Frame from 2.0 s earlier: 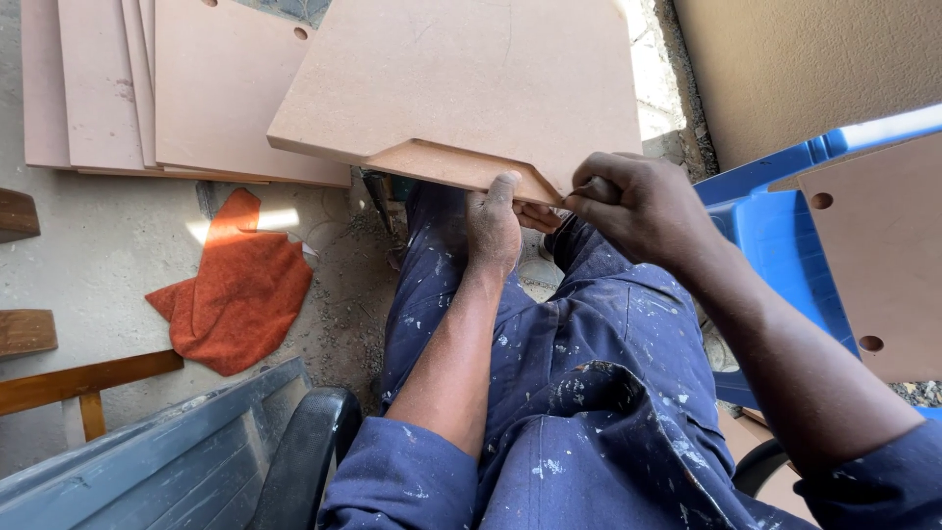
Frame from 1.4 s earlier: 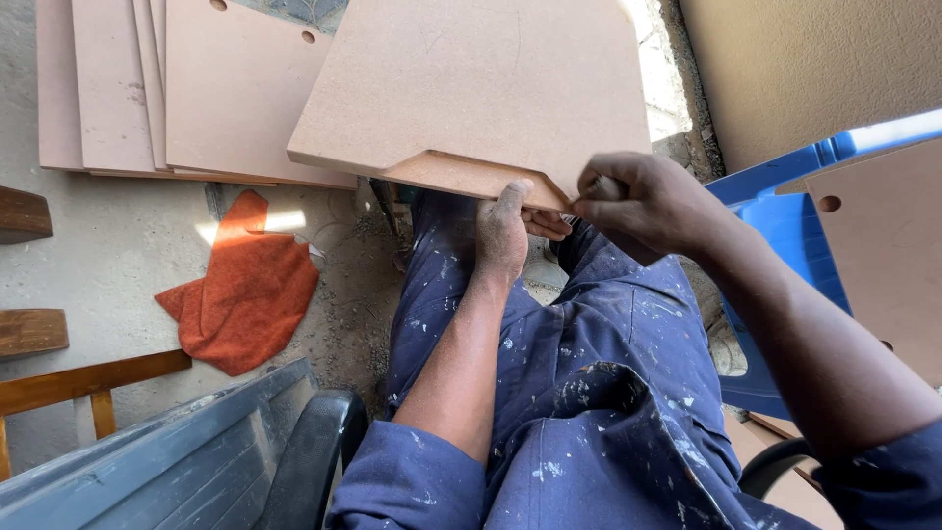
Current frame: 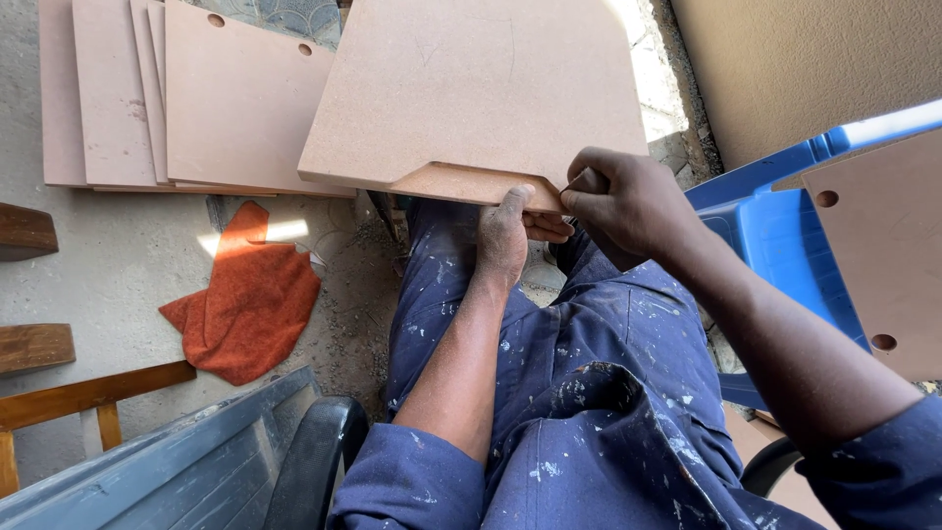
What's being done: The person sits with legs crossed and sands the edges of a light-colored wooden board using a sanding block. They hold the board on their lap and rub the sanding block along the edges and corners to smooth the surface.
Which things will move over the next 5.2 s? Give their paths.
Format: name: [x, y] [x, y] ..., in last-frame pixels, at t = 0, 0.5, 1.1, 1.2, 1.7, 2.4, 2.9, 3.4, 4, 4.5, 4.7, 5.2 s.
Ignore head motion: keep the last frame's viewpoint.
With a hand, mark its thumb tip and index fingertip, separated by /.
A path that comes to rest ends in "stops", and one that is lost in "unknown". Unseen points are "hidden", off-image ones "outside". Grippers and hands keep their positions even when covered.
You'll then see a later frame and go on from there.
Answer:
light brown board with notched edge: [486, 77] [493, 83] [502, 63] [512, 61] [504, 22] [517, 25] [518, 26] [524, 18] [524, 21] [520, 18] [525, 19] [522, 12]
folded dark sandpaper: [603, 224] [604, 220] [649, 229] [647, 223] [642, 180] [599, 171] [598, 183] [571, 184] [557, 174] [561, 162] [561, 169] [572, 172]
left hand: [534, 190]/[551, 212] [548, 191]/[560, 215] [579, 193]/[594, 199] [582, 185]/[597, 193] [582, 151]/[590, 160] [530, 149]/[535, 162] [531, 169]/[531, 177] [473, 157]/[492, 170] [482, 157]/[497, 167] [496, 151]/[506, 165] [504, 156]/[509, 170] [510, 152]/[515, 165]
right hand: [570, 202]/[572, 185] [557, 187]/[565, 179] [612, 202]/[628, 182] [614, 192]/[638, 170] [630, 192]/[668, 136] [590, 193]/[602, 145] [594, 194]/[604, 154] [565, 182]/[558, 164] [557, 177]/[545, 158] [562, 171]/[551, 168] [559, 181]/[542, 159] [575, 174]/[573, 161]

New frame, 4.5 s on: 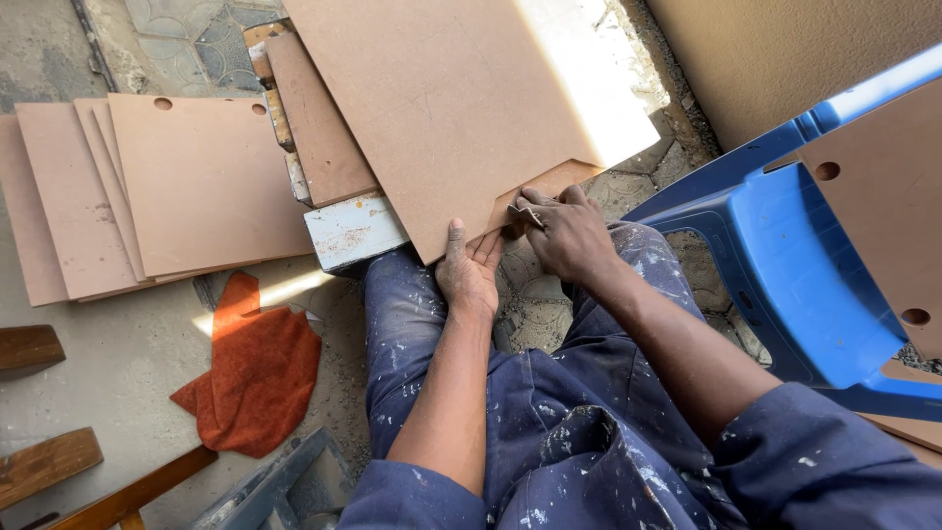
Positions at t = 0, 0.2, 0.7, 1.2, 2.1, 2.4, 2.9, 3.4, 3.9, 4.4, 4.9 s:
folded dark sandpaper: [524, 218] [526, 223] [540, 219] [566, 220] [582, 186] [572, 193] [573, 193] [549, 217] [537, 228] [534, 233] [578, 202]
left hand: [455, 214]/[471, 220] [465, 216]/[476, 223] [471, 212]/[481, 218] [476, 213]/[487, 220] [482, 213]/[500, 221] [482, 214]/[500, 221] [482, 213]/[500, 221] [482, 212]/[508, 219] stops
right hand: [525, 229]/[515, 224] [525, 238]/[504, 214] [543, 223]/[539, 205] [589, 220]/[580, 178] [590, 193]/[571, 180] [562, 203]/[550, 200] [570, 203]/[553, 196] [556, 204]/[570, 172] [518, 201]/[548, 188] [516, 208]/[561, 196] [559, 173]/[614, 169]

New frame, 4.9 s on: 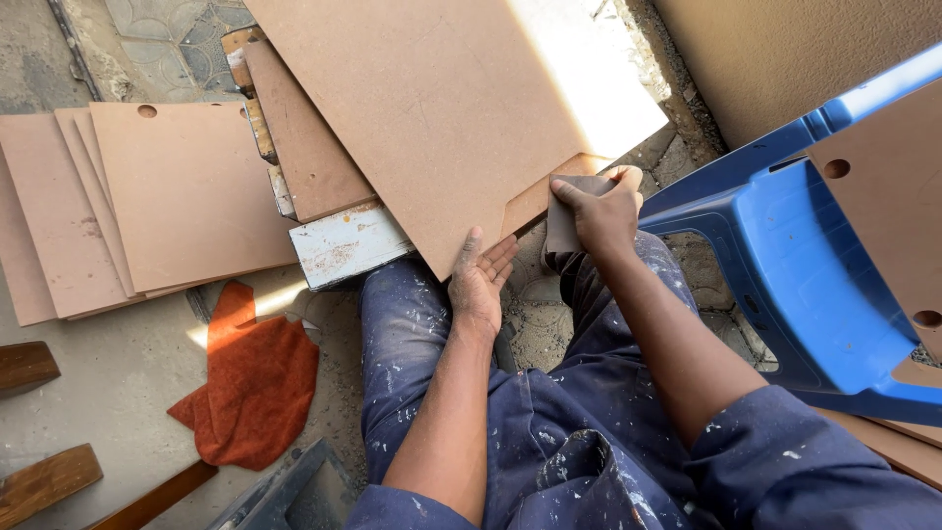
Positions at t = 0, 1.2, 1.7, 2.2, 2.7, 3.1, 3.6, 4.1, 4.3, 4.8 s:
light brown board with notched edge: [442, 88] [443, 86] [444, 87] [471, 81] [482, 86] [478, 82] [471, 91] [470, 93] [469, 94] [457, 98]
folded dark sandpaper: [571, 213] [538, 250] [577, 244] [567, 223] [632, 185] [647, 171] [644, 192] [574, 248] [658, 195] [625, 213]
left hand: [474, 227]/[504, 233] [475, 226]/[501, 230] [477, 224]/[501, 223] [501, 226]/[518, 222] [514, 240]/[535, 233] [514, 242]/[533, 235] [501, 251]/[512, 255] [499, 249]/[505, 251] [499, 250]/[507, 253] [498, 253]/[518, 247]
right hand: [550, 185]/[608, 178] [514, 225]/[569, 210] [577, 216]/[616, 208] [544, 269]/[538, 222] [616, 192]/[635, 146] [637, 164]/[664, 143] [660, 182]/[660, 172] [566, 249]/[562, 236] [649, 200]/[654, 187] [627, 234]/[600, 183]

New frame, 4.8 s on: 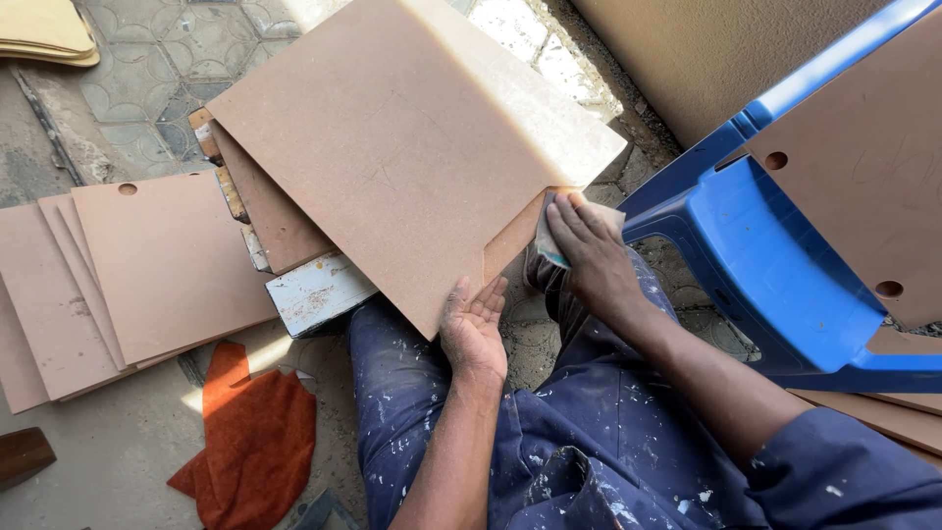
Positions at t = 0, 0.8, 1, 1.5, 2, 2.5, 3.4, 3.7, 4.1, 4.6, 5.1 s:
folded dark sandpaper: [574, 231] [539, 260] [520, 264] [501, 283] [508, 314] [544, 243] [509, 271] [528, 250] [515, 261] [513, 306] [545, 244]
left hand: [463, 283]/[483, 275] [451, 272]/[478, 268] [450, 265]/[474, 264] [451, 261]/[474, 261] [452, 265]/[481, 265] [446, 262]/[482, 263] [447, 258]/[486, 262] stops
right hand: [580, 250]/[546, 207] [548, 279]/[537, 260] [518, 271]/[539, 226] [487, 259]/[527, 221] [488, 291]/[523, 259] [527, 215]/[558, 199] [485, 247]/[510, 234] [508, 228]/[533, 217] [486, 239]/[511, 223] [488, 280]/[508, 260] [527, 215]/[557, 212]

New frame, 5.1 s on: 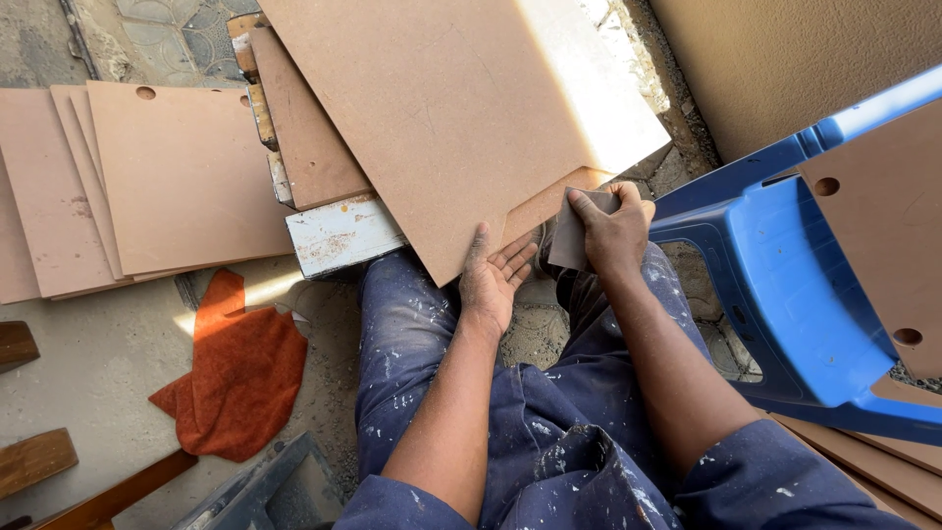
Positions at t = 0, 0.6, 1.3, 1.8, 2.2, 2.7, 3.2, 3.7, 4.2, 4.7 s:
folded dark sandpaper: [580, 228] [548, 252] [536, 267] [577, 225] [566, 223] [556, 227] [560, 241] [577, 236] [524, 257] [533, 261]
left hand: [480, 220]/[518, 231] [482, 224]/[517, 232] [486, 223]/[512, 230] [481, 224]/[515, 231] [482, 224]/[511, 231] [474, 225]/[509, 229] [463, 224]/[513, 221] [469, 224]/[522, 226] [471, 218]/[505, 213] [476, 223]/[506, 217]
right hand: [569, 194]/[599, 198] [530, 218]/[554, 225] [531, 227]/[551, 248] [585, 183]/[602, 209] [563, 191]/[580, 208] [559, 191]/[576, 214] [557, 199]/[574, 226] [561, 195]/[586, 220] [523, 211]/[538, 234] [524, 217]/[543, 232]

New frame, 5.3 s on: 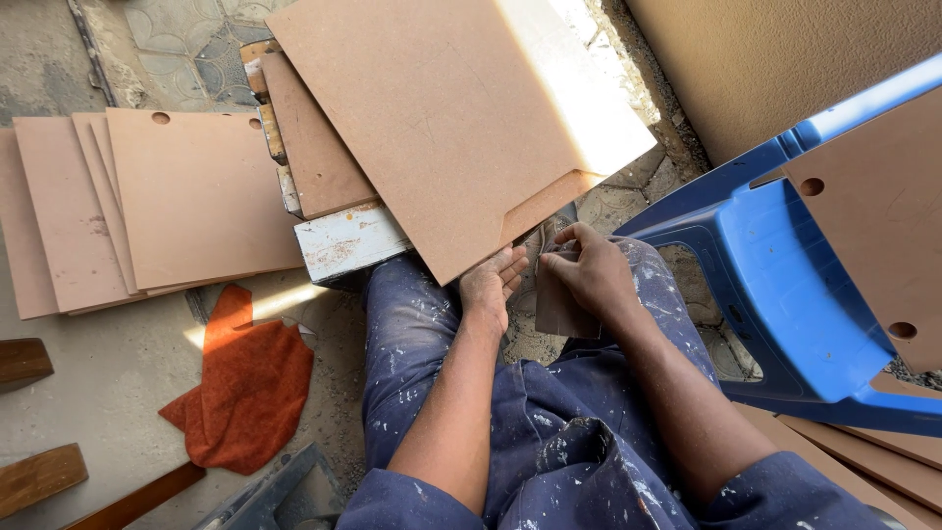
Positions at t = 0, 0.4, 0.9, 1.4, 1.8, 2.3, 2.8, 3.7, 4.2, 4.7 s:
light brown board with notched edge: [449, 103] [448, 109] [462, 103] [472, 114] [466, 107] [482, 96] [503, 129] [515, 121] [535, 126] [556, 118]
folded dark sandpaper: [562, 297] [535, 346] [537, 336] [554, 307] [581, 285] [620, 366] [619, 318] [653, 274] [641, 292] [659, 284]
left hand: [512, 252]/[512, 244] [423, 256]/[433, 257] [480, 258]/[451, 241] [493, 269]/[472, 244] [493, 237]/[480, 243] [495, 193]/[485, 191] [520, 246]/[501, 235] [540, 221]/[526, 217] [555, 220]/[539, 209] [588, 213]/[570, 197]
right hand: [539, 258]/[554, 243] [501, 317]/[497, 247] [515, 314]/[518, 254] [547, 265]/[557, 241] [585, 273]/[598, 240] [634, 283]/[604, 292] [646, 202]/[617, 253] [646, 272]/[674, 258] [599, 324]/[621, 289] [621, 315]/[650, 269]

